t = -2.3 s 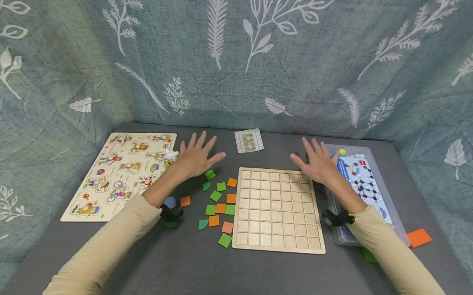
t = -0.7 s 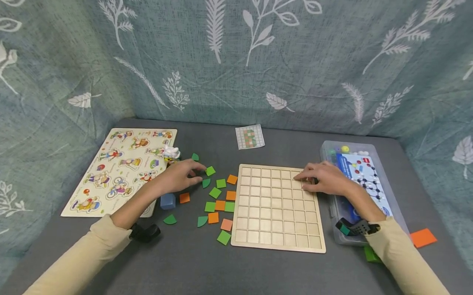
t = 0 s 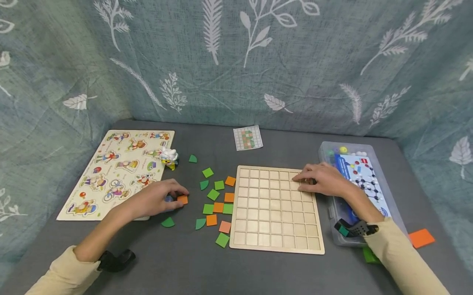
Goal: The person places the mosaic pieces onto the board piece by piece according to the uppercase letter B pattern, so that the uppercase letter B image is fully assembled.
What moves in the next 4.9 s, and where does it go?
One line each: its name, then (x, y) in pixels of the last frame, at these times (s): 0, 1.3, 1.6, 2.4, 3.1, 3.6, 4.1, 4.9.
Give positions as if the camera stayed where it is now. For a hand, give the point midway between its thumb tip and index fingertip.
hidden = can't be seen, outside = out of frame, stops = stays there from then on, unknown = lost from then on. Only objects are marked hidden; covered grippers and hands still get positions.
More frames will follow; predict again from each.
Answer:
salmon-orange square tile: (183, 199) (193, 190) (206, 188) (264, 186) (265, 185) (266, 185) (261, 183) (261, 183)
left hand: (178, 199) (187, 191) (200, 189) (256, 186) (257, 185) (256, 185) (240, 190) (211, 178)
right hand: (285, 184) (284, 181) (284, 181) (285, 181) (284, 183) (282, 183) (282, 181) (276, 180)

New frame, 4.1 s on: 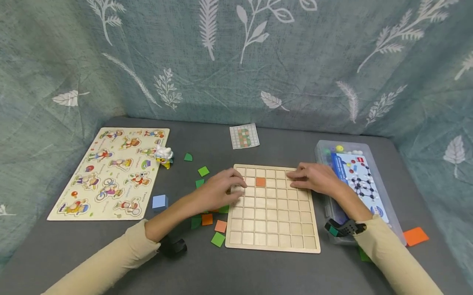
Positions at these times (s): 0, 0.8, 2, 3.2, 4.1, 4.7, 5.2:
dark green quarter-circle tile: (188, 157) (188, 157) hidden (279, 184) stops
left hand: (236, 189) (207, 177) (195, 159) (269, 185) (199, 167) (198, 171) (198, 172)

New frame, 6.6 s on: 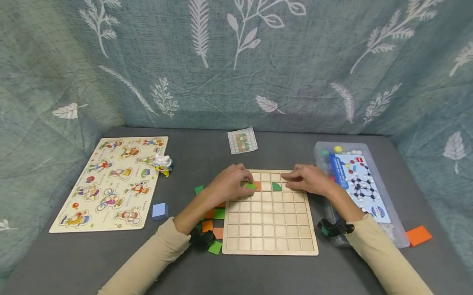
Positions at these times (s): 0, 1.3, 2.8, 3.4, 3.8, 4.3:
light green square tile: (250, 187) (267, 187) stops
light green square tile: (213, 190) (213, 190) (213, 190) (212, 191) (213, 191) (245, 196)
left hand: (244, 187) (258, 189) (206, 191) (208, 191) (209, 190) (238, 195)

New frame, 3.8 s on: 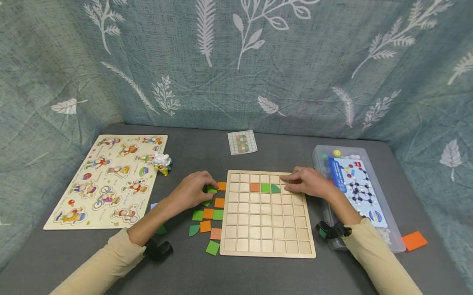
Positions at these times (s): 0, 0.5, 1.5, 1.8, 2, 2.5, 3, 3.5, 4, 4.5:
light green square tile: (212, 191) (244, 197) (256, 198) stops
orange square tile: (220, 203) (220, 203) (220, 203) (220, 203) (220, 203) (220, 203) (221, 203) (219, 200) (252, 199) (271, 200)
left hand: (208, 191) (238, 196) (248, 201) (248, 200) (240, 198) (199, 199) (211, 204) (213, 203) (245, 201) (262, 201)

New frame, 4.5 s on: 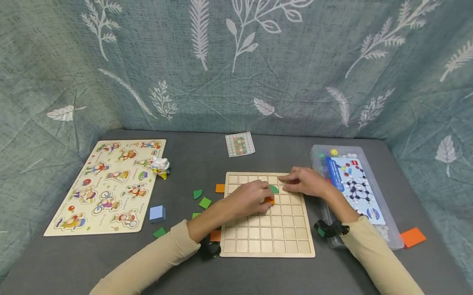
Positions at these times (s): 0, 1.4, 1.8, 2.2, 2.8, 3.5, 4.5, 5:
orange square tile: (220, 188) (220, 188) (220, 188) (220, 188) (220, 188) (222, 185) (255, 210) (256, 209)
left hand: (260, 201) (264, 202) (226, 187) (213, 186) (213, 188) (217, 186) (247, 211) (242, 209)

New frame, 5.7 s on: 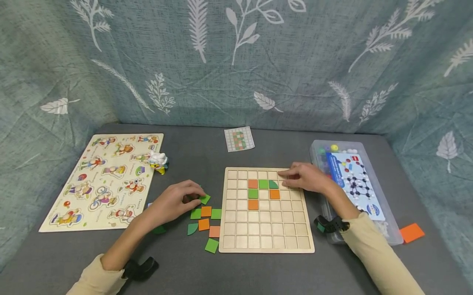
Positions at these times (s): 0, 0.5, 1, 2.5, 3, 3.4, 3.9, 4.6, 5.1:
light green square tile: (205, 199) (204, 199) (204, 199) (266, 206) (265, 205) (265, 205) (265, 205) (265, 205) hidden
dark green quarter-circle tile: (196, 190) (196, 190) (196, 190) (196, 190) (196, 190) (196, 189) (196, 191) (237, 201) (276, 207)
left hand: (195, 198) (196, 198) (198, 199) (255, 209) (194, 183) (192, 189) (193, 191) (232, 200) (268, 208)

